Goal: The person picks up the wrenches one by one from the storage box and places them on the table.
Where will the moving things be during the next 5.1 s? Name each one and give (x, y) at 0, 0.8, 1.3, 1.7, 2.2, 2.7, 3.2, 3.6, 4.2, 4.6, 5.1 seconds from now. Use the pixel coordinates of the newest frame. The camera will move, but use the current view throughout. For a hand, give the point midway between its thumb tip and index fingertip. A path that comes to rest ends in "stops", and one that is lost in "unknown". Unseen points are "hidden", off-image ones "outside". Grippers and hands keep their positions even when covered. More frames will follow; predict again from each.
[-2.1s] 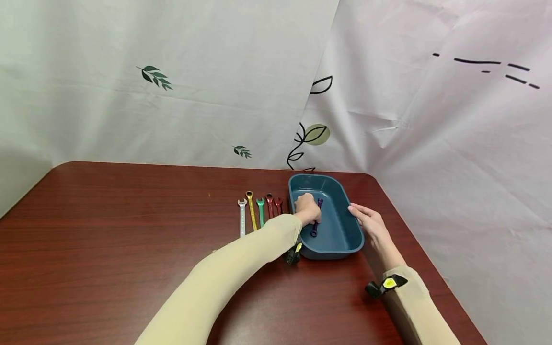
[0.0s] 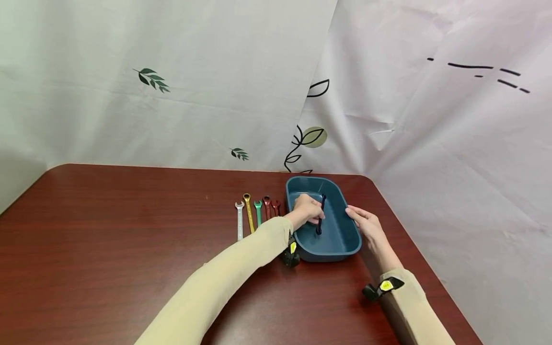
purple wrench: (321, 215) (324, 206) (327, 204) (325, 203) (318, 203) (310, 206) (303, 206) (297, 208) (281, 209) (268, 211) (254, 213)
left hand: (322, 214) (324, 204) (328, 201) (326, 200) (318, 199) (309, 202) (301, 203) (294, 204) (279, 205) (265, 209) (249, 211)

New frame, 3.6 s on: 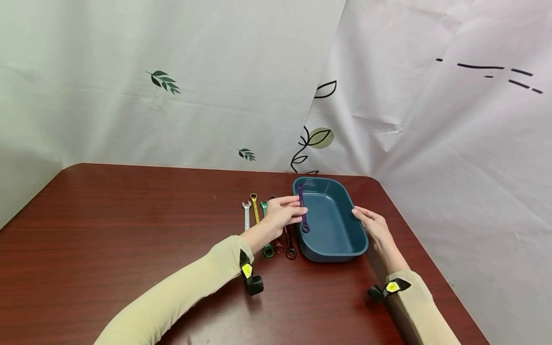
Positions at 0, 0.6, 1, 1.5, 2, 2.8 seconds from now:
purple wrench: (303, 208) (288, 209) (275, 211) (261, 212) (250, 213) (242, 217)
left hand: (300, 204) (285, 204) (271, 208) (256, 210) (245, 211) (237, 215)

